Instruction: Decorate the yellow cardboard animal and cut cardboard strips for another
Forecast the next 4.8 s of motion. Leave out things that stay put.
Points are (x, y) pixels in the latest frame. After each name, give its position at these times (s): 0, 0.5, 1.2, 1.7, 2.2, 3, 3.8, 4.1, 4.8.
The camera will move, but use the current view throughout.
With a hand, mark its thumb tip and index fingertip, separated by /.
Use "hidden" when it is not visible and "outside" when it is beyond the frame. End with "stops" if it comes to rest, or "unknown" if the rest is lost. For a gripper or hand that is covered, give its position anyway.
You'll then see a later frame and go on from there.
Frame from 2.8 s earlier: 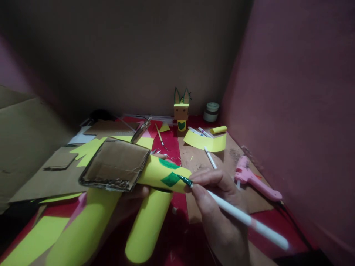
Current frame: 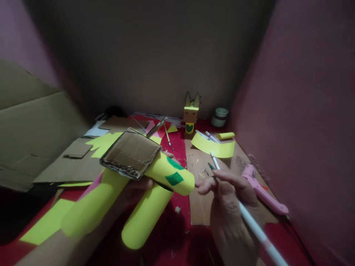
yellow cardboard animal with pink heart: hidden (134, 176) (159, 152) (164, 155) (167, 151) (170, 155) (170, 162) (174, 164) (175, 163)
white marker with green tip: (248, 220) (223, 187) (221, 148) (226, 154) (227, 156) (214, 161) (209, 166) (211, 166) (211, 170)
right hand: (219, 182)/(215, 177) (188, 177)/(196, 167) (193, 148)/(200, 139) (200, 151)/(206, 144) (203, 148)/(208, 142) (194, 154)/(197, 145) (189, 158)/(190, 150) (191, 158)/(193, 149) (194, 168)/(197, 156)

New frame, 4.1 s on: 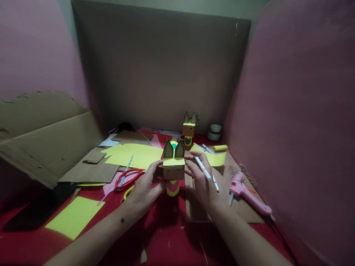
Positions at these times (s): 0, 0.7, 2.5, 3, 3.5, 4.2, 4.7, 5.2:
yellow cardboard animal with pink heart: (174, 166) (175, 166) (167, 165) (156, 155) (166, 163) (179, 172) stops
white marker with green tip: (202, 167) (202, 171) (210, 164) (209, 176) (210, 177) (208, 181) (205, 185) (203, 184)
left hand: (171, 178)/(168, 162) (173, 191)/(176, 178) (166, 193)/(173, 180) (150, 178)/(162, 165) unknown
right hand: (186, 160)/(188, 154) (189, 170)/(192, 161) (193, 165)/(195, 155) (197, 169)/(198, 160) (198, 168)/(199, 160) (195, 175)/(196, 163) (193, 178)/(192, 166) (190, 179)/(190, 166)

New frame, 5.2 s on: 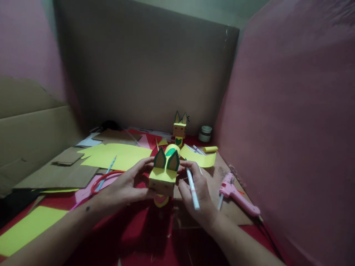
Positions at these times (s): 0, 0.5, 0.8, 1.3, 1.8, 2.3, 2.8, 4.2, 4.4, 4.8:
yellow cardboard animal with pink heart: (165, 174) (157, 168) (139, 159) (137, 130) (164, 120) (176, 121) (185, 125) (188, 129) stops
yellow cardboard animal with green heart: (180, 131) (180, 131) (179, 131) (185, 128) (196, 130) (199, 132) (202, 134) hidden (201, 131) (201, 131)
white marker with green tip: (192, 186) (201, 144) (183, 124) (191, 123) (201, 128) (203, 129) (206, 130) hidden (220, 126) (216, 151)
left hand: (159, 190)/(162, 159) (151, 188)/(156, 157) (129, 178)/(135, 148) (134, 142)/(133, 128) (165, 125)/(162, 116) (176, 124)/(173, 116) (184, 128)/(184, 122) (188, 132)/(188, 132) (183, 132)/(182, 133) (174, 135)/(171, 139)
right hand: (178, 181)/(178, 167) (192, 131)/(191, 134) (173, 126)/(185, 119) (183, 123)/(192, 118) (193, 128)/(202, 123) (194, 130)/(203, 124) (196, 130)/(205, 125) unknown

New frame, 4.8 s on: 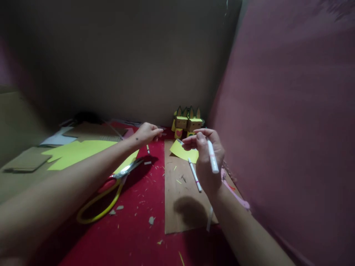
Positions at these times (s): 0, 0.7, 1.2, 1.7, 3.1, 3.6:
white marker with green tip: (212, 155) (197, 182) (181, 173) (181, 174) (188, 171) (185, 172)
small white marker cap: (148, 163) (148, 163) (148, 163) (148, 163) (155, 175) (157, 174)
left hand: (164, 130)/(161, 135) (176, 140)/(173, 138) (145, 139)/(144, 144) (140, 167)/(142, 166) (159, 178)/(158, 179) (157, 175)/(155, 176)
right hand: (201, 132)/(198, 133) (188, 161)/(183, 150) (178, 165)/(169, 163) (168, 170)/(164, 166) (169, 170)/(172, 174) (168, 169)/(166, 175)

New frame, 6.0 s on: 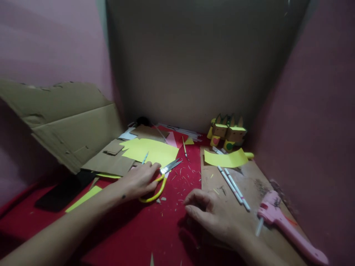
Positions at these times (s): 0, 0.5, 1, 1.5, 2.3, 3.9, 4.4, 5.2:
scissors with red and yellow handles: (159, 177) (155, 172) (157, 170) (157, 169) (154, 166) hidden hidden (165, 163)
left hand: (157, 179)/(160, 171) (154, 175)/(154, 173) (156, 172)/(156, 169) (158, 172)/(157, 172) (156, 171)/(153, 172) unknown
right hand: (188, 209)/(186, 212) (188, 210)/(185, 212) (188, 210)/(185, 213) (187, 211)/(184, 214) (184, 214)/(181, 217) (197, 182)/(197, 182) (197, 180)/(196, 177) (183, 211)/(185, 216)

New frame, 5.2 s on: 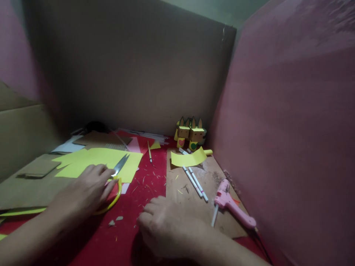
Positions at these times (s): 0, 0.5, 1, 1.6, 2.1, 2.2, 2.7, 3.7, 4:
scissors with red and yellow handles: (111, 180) (127, 159) stops
left hand: (115, 181)/(112, 188) (172, 142)/(169, 140) (185, 130)/(185, 126) (181, 134)/(179, 129) (182, 134)/(181, 129) (180, 133)/(178, 130) (188, 165)/(184, 153) (175, 148)/(172, 148) (173, 148)/(170, 146)
right hand: (143, 228)/(145, 233) (156, 210)/(161, 212) (161, 203)/(160, 192) (190, 178)/(188, 172) (181, 183)/(179, 177) (169, 192)/(168, 187) (158, 214)/(162, 216) stops

